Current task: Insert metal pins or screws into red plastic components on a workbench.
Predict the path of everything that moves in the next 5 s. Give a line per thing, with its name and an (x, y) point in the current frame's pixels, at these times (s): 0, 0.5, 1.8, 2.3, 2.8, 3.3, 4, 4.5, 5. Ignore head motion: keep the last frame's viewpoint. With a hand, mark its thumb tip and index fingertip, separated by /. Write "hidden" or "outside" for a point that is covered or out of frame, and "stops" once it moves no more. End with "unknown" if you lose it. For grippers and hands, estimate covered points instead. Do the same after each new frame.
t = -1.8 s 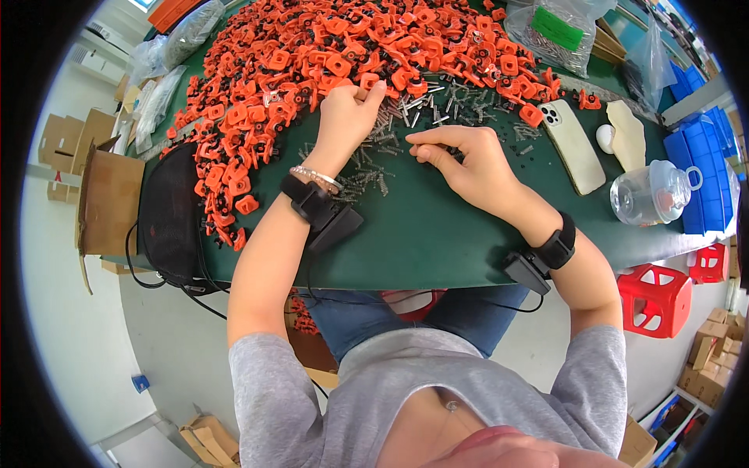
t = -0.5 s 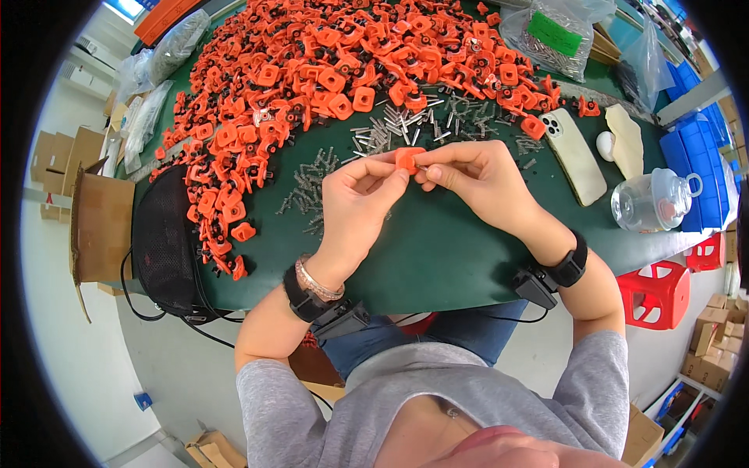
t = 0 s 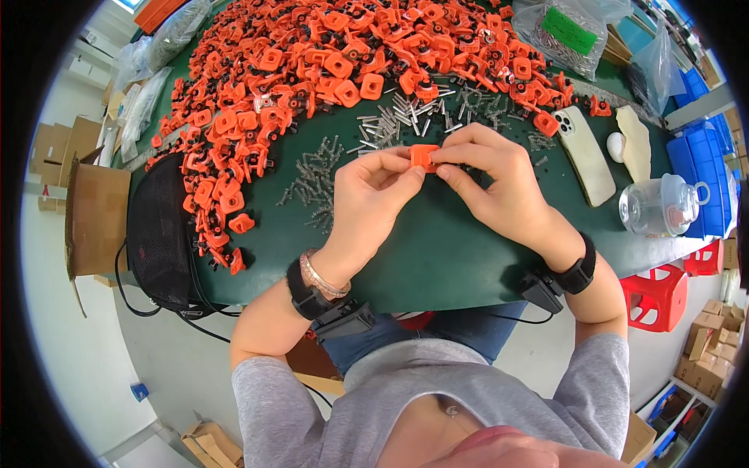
orange-red plastic component: (424, 158) (435, 159) (453, 149) (458, 150) (455, 164) (449, 167) (310, 293) hidden hidden
left hand: (421, 173)/(421, 170) (429, 177)/(428, 172) (428, 168)/(419, 155) (419, 150)/(416, 147) (420, 156)/(430, 154) (426, 168)/(425, 154) (320, 302)/(306, 279) (256, 317)/(243, 313) (366, 223)/(359, 212)
right hand: (450, 166)/(445, 159) (447, 167)/(439, 148) (462, 143)/(451, 138) (466, 148)/(454, 137) (465, 161)/(449, 148) (456, 171)/(442, 157) (441, 180)/(421, 167) (450, 166)/(428, 159) (456, 142)/(452, 139)

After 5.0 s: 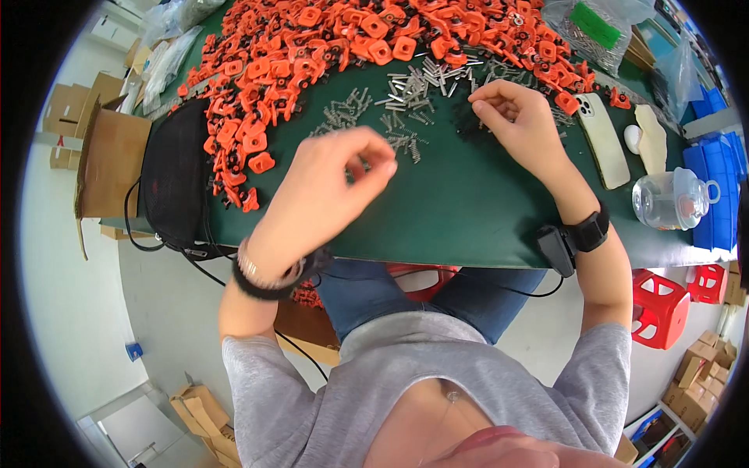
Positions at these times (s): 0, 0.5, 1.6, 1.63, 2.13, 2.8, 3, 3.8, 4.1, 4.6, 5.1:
left hand: (386, 164)/(380, 155) (382, 84)/(380, 77) (502, 53)/(501, 46) (503, 55)/(502, 49) (446, 6)/outside (445, 6)/(459, 12) (459, 25)/(460, 18) (453, 35)/(464, 37) (518, 153)/(516, 129) (544, 226)/(538, 204) (529, 220)/(524, 192)
right hand: (479, 105)/(476, 102) (482, 105)/(484, 102) (355, 230)/(340, 168) (354, 229)/(339, 168) (347, 228)/(351, 191) (347, 248)/(358, 219) (342, 257)/(355, 232) (373, 198)/(377, 194) (527, 39)/(486, 47) (494, 10)/(494, 15) (550, 0)/outside

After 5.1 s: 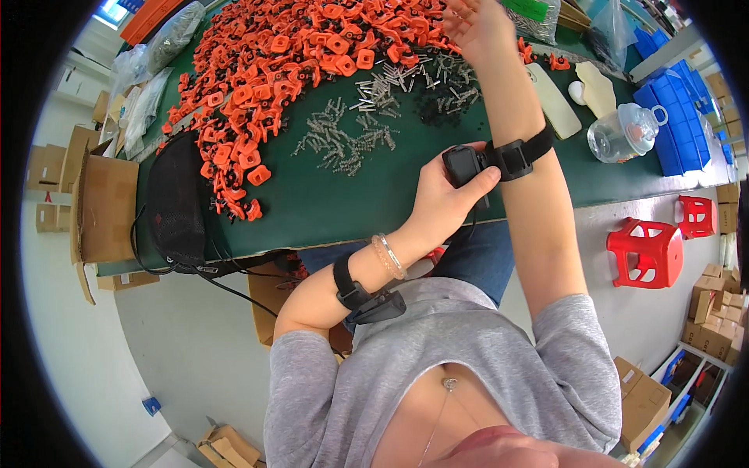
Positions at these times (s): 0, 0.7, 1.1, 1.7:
left hand: (502, 175)/(494, 157) (503, 188)/(488, 178) (500, 186)/(491, 166) (508, 196)/(498, 185)
right hand: outside (410, 59)/(404, 52) outside (411, 65)/(407, 57)

